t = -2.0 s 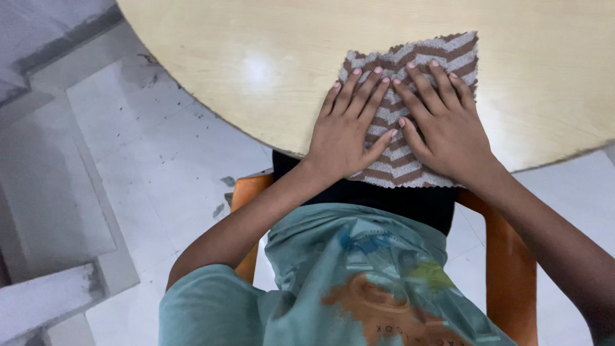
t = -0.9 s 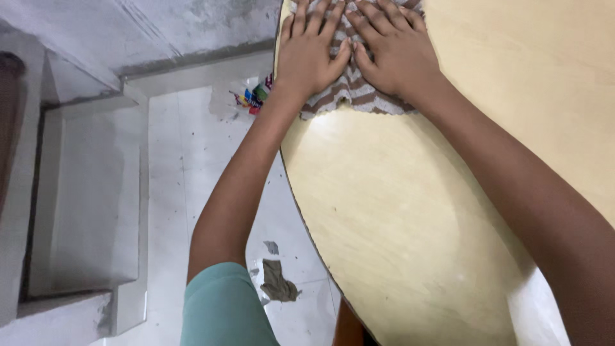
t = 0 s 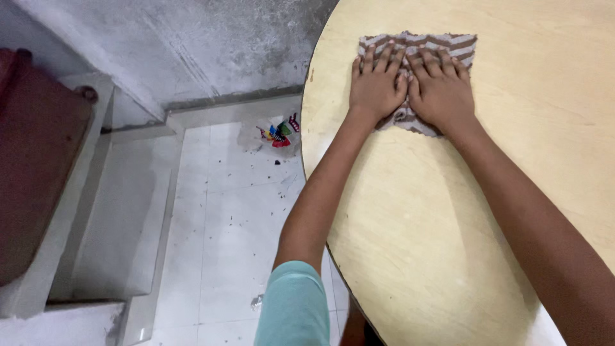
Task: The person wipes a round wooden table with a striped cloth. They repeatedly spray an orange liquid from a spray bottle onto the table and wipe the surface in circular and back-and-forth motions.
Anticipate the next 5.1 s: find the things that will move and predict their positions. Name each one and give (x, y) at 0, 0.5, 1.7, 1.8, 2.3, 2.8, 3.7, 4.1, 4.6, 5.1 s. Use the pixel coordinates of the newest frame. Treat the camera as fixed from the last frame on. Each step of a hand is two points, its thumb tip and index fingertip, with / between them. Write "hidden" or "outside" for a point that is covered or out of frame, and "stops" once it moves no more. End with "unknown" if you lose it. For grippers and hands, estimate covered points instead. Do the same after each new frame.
brown and grey zigzag striped cloth: (411, 81) (357, 207) (371, 232) (412, 234) (409, 134) (486, 186) (374, 119) (411, 227) (494, 289) (507, 274)
left hand: (401, 79)/(399, 50) (350, 208)/(337, 172) (370, 243)/(352, 202) (410, 244)/(393, 198) (398, 136)/(388, 107) (481, 195)/(467, 151) (364, 120)/(359, 87) (403, 230)/(393, 189) (473, 303)/(469, 245) (474, 314)/(472, 280)
right hand: (412, 81)/(413, 57) (358, 214)/(352, 183) (373, 237)/(365, 202) (415, 237)/(410, 199) (408, 128)/(408, 104) (493, 184)/(488, 152) (377, 115)/(377, 90) (414, 237)/(410, 202) outside/(547, 311) outside/(557, 312)

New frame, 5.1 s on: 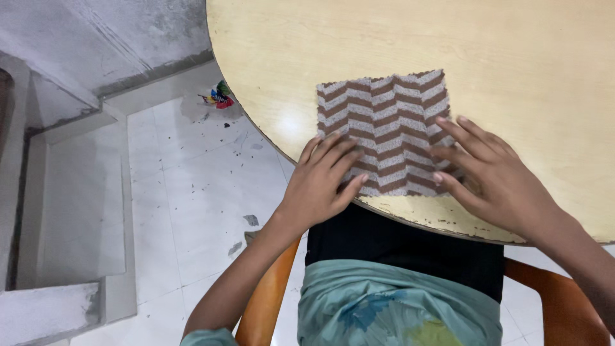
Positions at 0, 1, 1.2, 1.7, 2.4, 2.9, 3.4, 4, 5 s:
brown and grey zigzag striped cloth: (386, 136) (414, 32) (423, 10) outside (413, 81) (374, 58) (439, 155) (462, 41) (562, 49)
left hand: (365, 177)/(360, 150) (409, 12)/outside outside outside (410, 71)/(399, 35) (372, 49)/(372, 17) (433, 153)/(420, 116) (454, 33)/(451, 0) (551, 35)/(557, 1)
right hand: (435, 182)/(431, 157) (419, 8)/outside outside outside (415, 63)/(412, 28) (380, 47)/(382, 13) (440, 148)/(438, 110) (465, 28)/outside (563, 31)/outside

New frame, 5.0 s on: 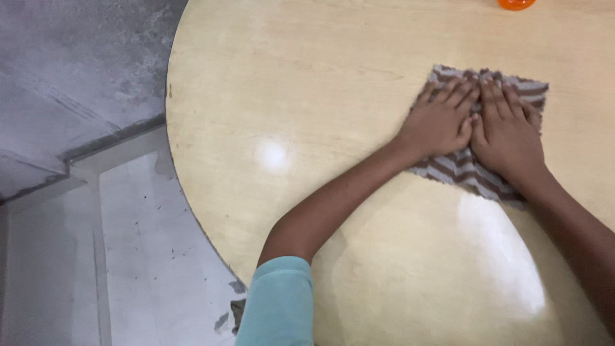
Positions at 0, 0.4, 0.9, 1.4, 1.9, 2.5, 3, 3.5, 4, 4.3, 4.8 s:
brown and grey zigzag striped cloth: (479, 133) (379, 105) (394, 231) (468, 156) (360, 219) (549, 197) (483, 98) (460, 220) (579, 168) (553, 111) (486, 183)
left hand: (467, 120)/(470, 87) (372, 95)/(370, 66) (388, 227)/(374, 187) (458, 142)/(459, 108) (350, 220)/(346, 181) (542, 193)/(543, 150) (479, 86)/(477, 57) (454, 215)/(446, 174) (576, 163)/(573, 125) (544, 104)/(544, 72) (480, 182)/(473, 144)
right hand: (476, 118)/(486, 83) (377, 94)/(381, 63) (392, 223)/(388, 185) (465, 143)/(471, 104) (357, 222)/(357, 181) (555, 190)/(562, 150) (491, 85)/(492, 52) (465, 216)/(461, 177) (586, 157)/(590, 123) (559, 98)/(564, 68) (492, 180)/(493, 144)

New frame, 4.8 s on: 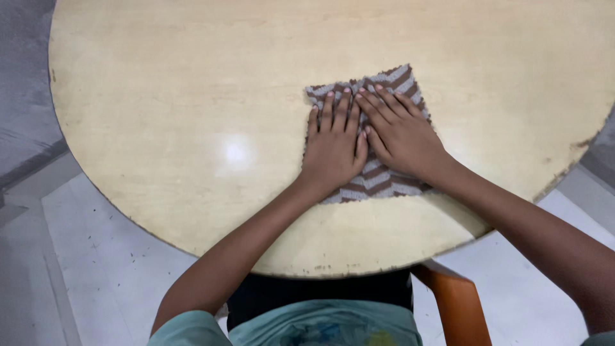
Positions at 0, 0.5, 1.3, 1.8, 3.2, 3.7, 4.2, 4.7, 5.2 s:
brown and grey zigzag striped cloth: (367, 136) (559, 157) (518, 34) (452, 82) (361, 91) (345, 99) (322, 122) (342, 105) (321, 111)
left hand: (362, 136)/(352, 101) (578, 157)/(574, 111) (548, 15)/outside (465, 76)/(465, 35) (334, 81)/(325, 34) (322, 86)/(316, 41) (289, 205)/(283, 161) (260, 214)/(278, 175) (270, 185)/(277, 142)
right hand: (369, 131)/(363, 96) (586, 149)/(591, 107) (549, 11)/outside (474, 72)/(482, 29) (341, 63)/(331, 25) (338, 62)/(333, 31) (347, 186)/(362, 145) (330, 188)/(372, 139) (308, 165)/(338, 133)

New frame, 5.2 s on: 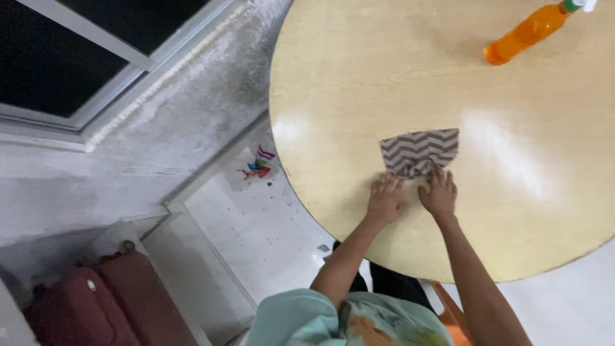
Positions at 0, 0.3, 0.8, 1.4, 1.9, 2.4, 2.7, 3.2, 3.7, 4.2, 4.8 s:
brown and grey zigzag striped cloth: (420, 153) (418, 154) (403, 177) (326, 105) (310, 108) (317, 26) (321, 49) (307, 75) (328, 11) (377, 0) (372, 34)
left hand: (401, 199)/(399, 175) (402, 185)/(397, 168) (370, 167)/(370, 162) (298, 104)/(294, 99) (280, 93)/(278, 90) (275, 35)/(277, 36) (276, 77)/(277, 67) (300, 80)/(298, 61) (320, 11)/outside (365, 1)/outside (368, 41)/(372, 22)
right hand: (418, 185)/(432, 164) (431, 195)/(431, 183) (438, 195)/(434, 193) (353, 114)/(350, 120) (348, 109)/(348, 113) (352, 69)/(353, 71) (342, 100)/(347, 87) (304, 81)/(307, 65) (321, 9)/outside (368, 1)/outside (367, 39)/(376, 27)

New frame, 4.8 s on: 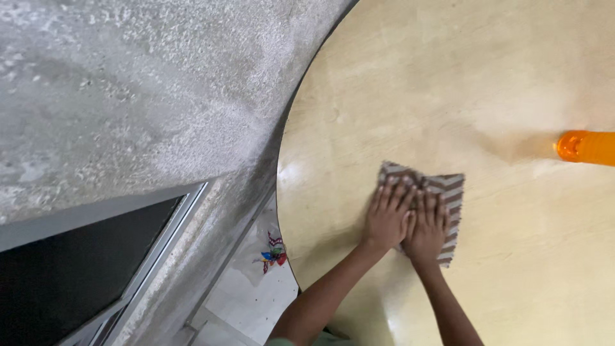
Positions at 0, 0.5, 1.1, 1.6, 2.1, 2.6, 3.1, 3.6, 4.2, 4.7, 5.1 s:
brown and grey zigzag striped cloth: (419, 211) (358, 133) (461, 188) (487, 166) (490, 161) (495, 162) (488, 157) (493, 153) (491, 157) (495, 169) (484, 184)
orange spray bottle: (589, 147) (589, 147) (589, 147) outside outside outside outside outside outside outside (594, 175)
left hand: (412, 210)/(413, 183) (348, 133)/(342, 108) (454, 183)/(459, 155) (482, 156)/(492, 126) (485, 153)/(488, 123) (486, 153)/(490, 123) (484, 150)/(487, 121) (486, 147)/(490, 118) (483, 149)/(487, 121) (485, 155)/(484, 126) (466, 168)/(457, 142)
right hand: (411, 209)/(420, 188) (353, 132)/(358, 108) (467, 186)/(470, 165) outside outside (613, 35)/(608, 48) outside outside (597, 62)/(595, 72) (531, 88)/(539, 97) (496, 124)/(499, 127)

